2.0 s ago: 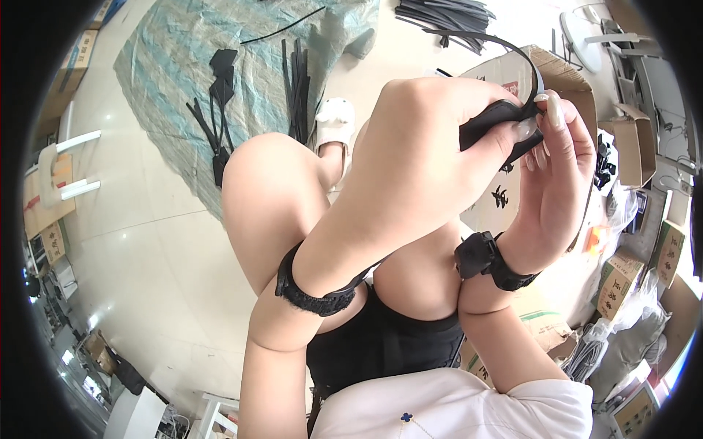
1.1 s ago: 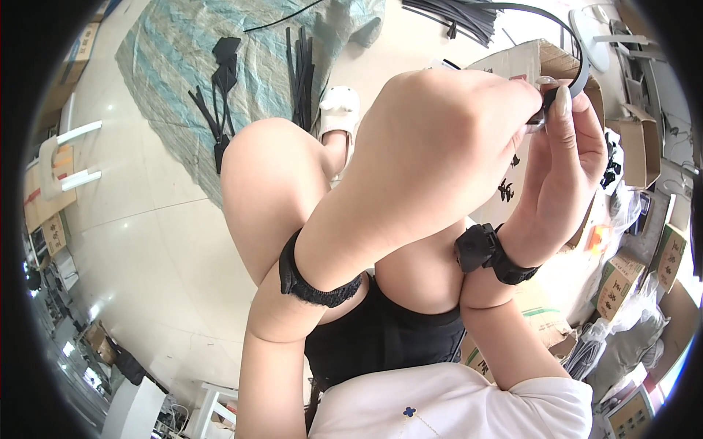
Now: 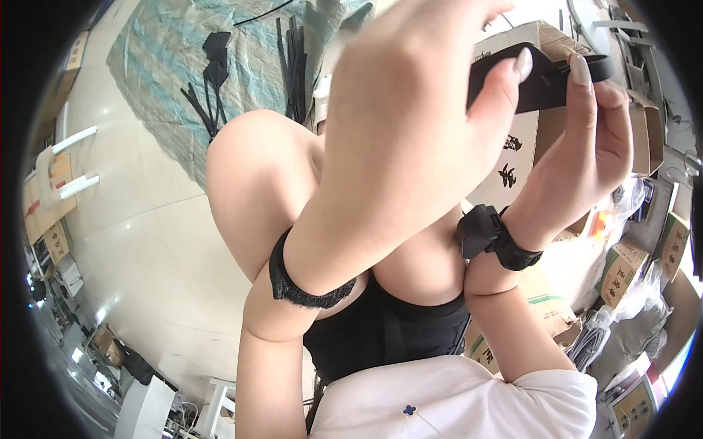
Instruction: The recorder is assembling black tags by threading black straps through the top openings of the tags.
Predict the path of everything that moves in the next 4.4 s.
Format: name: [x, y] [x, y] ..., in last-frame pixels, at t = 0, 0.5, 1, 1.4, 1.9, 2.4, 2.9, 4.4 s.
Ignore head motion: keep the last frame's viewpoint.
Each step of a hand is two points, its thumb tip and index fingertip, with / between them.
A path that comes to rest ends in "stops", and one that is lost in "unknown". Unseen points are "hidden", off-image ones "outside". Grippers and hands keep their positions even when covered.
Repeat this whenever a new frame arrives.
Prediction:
black leather tag: [527, 83] [493, 63] [471, 106] [492, 108] [503, 113] [498, 109] [507, 101] [548, 114]
black strap: [593, 64] [582, 38] [604, 72] [483, 35] [509, 42] [515, 39] [525, 28] [506, 21]
left hand: [515, 61]/[515, 35] [506, 83]/[507, 62] [472, 58]/[470, 42] [476, 65]/[478, 53] [493, 72]/[494, 60] [507, 71]/[505, 58] [512, 65]/[510, 53] [538, 120]/[532, 116]
right hand: [582, 76]/[580, 76] [619, 93]/[540, 30] [462, 102]/[452, 102] [413, 156]/[419, 156] [421, 152]/[425, 153] [445, 139]/[441, 142] [490, 135]/[490, 137] [569, 108]/[571, 115]

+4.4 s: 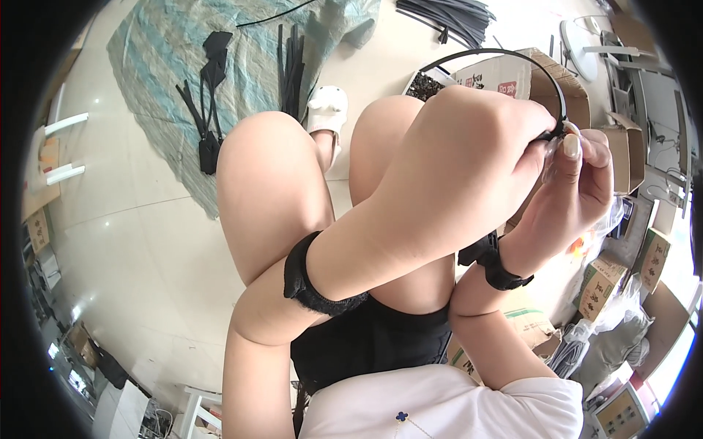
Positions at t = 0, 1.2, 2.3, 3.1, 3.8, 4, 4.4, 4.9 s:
black leather tag: [545, 137] [550, 142] [550, 154] [555, 162] [543, 160] [549, 151] [554, 153] [542, 140]
black strap: [516, 54] [497, 52] [515, 75] [521, 90] [526, 90] [519, 84] [513, 73] [510, 75]
small metal fastener: hidden hidden hidden [576, 165] [583, 169] [573, 158] [574, 152] [566, 140]
left hand: [536, 142]/[531, 138] [535, 149]/[519, 152] [545, 157]/[530, 160] [544, 166]/[525, 169] [549, 162]/[535, 168] [546, 161]/[530, 166] [543, 163]/[526, 168] [538, 150]/[525, 153]
right hand: [563, 132]/[563, 138] [560, 140]/[562, 143] [571, 164]/[566, 155] [578, 164]/[572, 152] [583, 170]/[576, 145] [571, 161]/[566, 140] [567, 154]/[572, 142] [562, 141]/[571, 132]

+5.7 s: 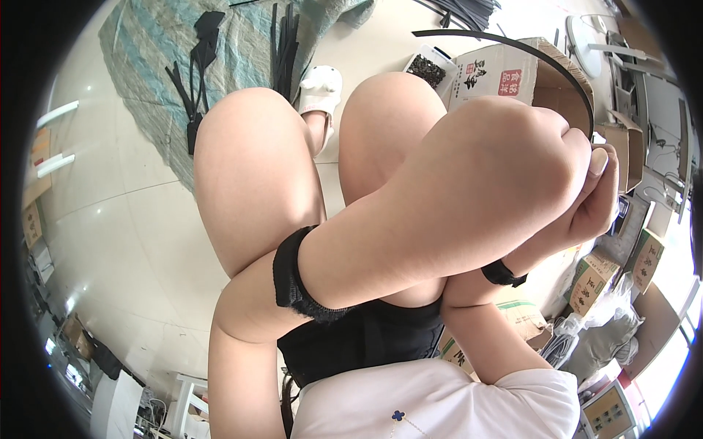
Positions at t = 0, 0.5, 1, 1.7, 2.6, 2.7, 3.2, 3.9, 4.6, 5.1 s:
black strap: [533, 52] [528, 38] [540, 30] [583, 48] [584, 51] [586, 51] [580, 49] [571, 43] [571, 41] [567, 36]
left hand: [563, 178]/[538, 169] [578, 167]/[542, 164] [576, 172]/[546, 166] [555, 193]/[581, 163] [597, 179]/[577, 173] [594, 177]/[575, 171] [587, 191]/[583, 171] [597, 191]/[579, 182] [592, 189]/[571, 184] [592, 188]/[572, 180]
right hand: [588, 141]/[567, 162] [595, 139]/[566, 157] [601, 160]/[602, 155] [580, 197]/[593, 180] [618, 200]/[599, 178] [614, 195]/[593, 175] [615, 196]/[570, 159] [631, 234]/[590, 178] [610, 213]/[588, 165] [636, 173]/[584, 181]

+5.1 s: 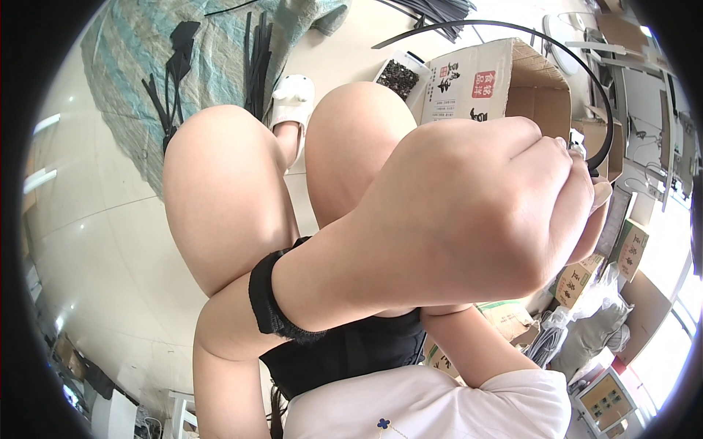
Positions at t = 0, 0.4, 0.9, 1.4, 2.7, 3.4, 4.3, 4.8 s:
black leather tag: hidden hidden hidden hidden hidden [554, 174] [460, 282] [501, 271]
black strap: [540, 35] [540, 45] [524, 41] [532, 26] [538, 43] [516, 53] [552, 132] [551, 86]
left hand: [569, 192]/[546, 185] [572, 195]/[546, 192] [571, 190]/[537, 196] [566, 183]/[531, 195] [564, 189]/[522, 200] [522, 181]/[531, 152] [564, 225]/[514, 256] [592, 189]/[553, 219]
right hand: [616, 173]/[560, 184] [616, 206]/[565, 179] [618, 184]/[562, 173] [601, 167]/[565, 166] [603, 169]/[552, 172] [565, 157]/[558, 162] [541, 241]/[565, 240] [624, 194]/[587, 208]

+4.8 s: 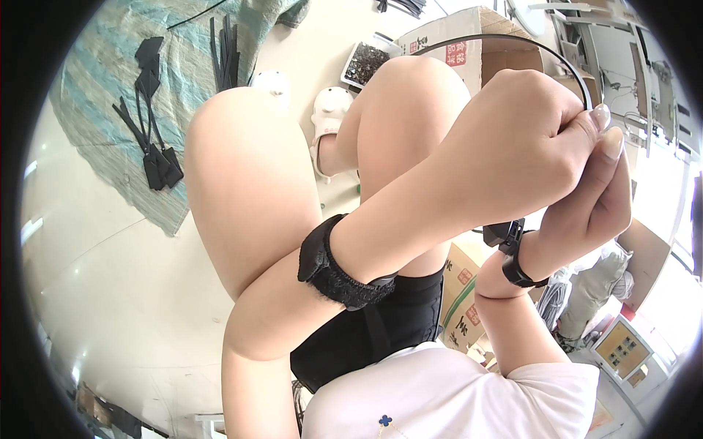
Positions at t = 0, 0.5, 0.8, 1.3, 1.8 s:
black leather tag: [512, 215] [537, 204] [533, 199] [534, 197] [542, 192]
black strap: [527, 41] [512, 47] [484, 41] [485, 50] [481, 50]
left hand: [579, 127]/[549, 159] [583, 105]/[557, 148] [574, 95]/[555, 139] [574, 104]/[564, 136] [583, 100]/[567, 133]
right hand: [610, 127]/[578, 146] [619, 118]/[591, 121] [604, 115]/[589, 109] [605, 114]/[595, 111] [600, 105]/[587, 108]

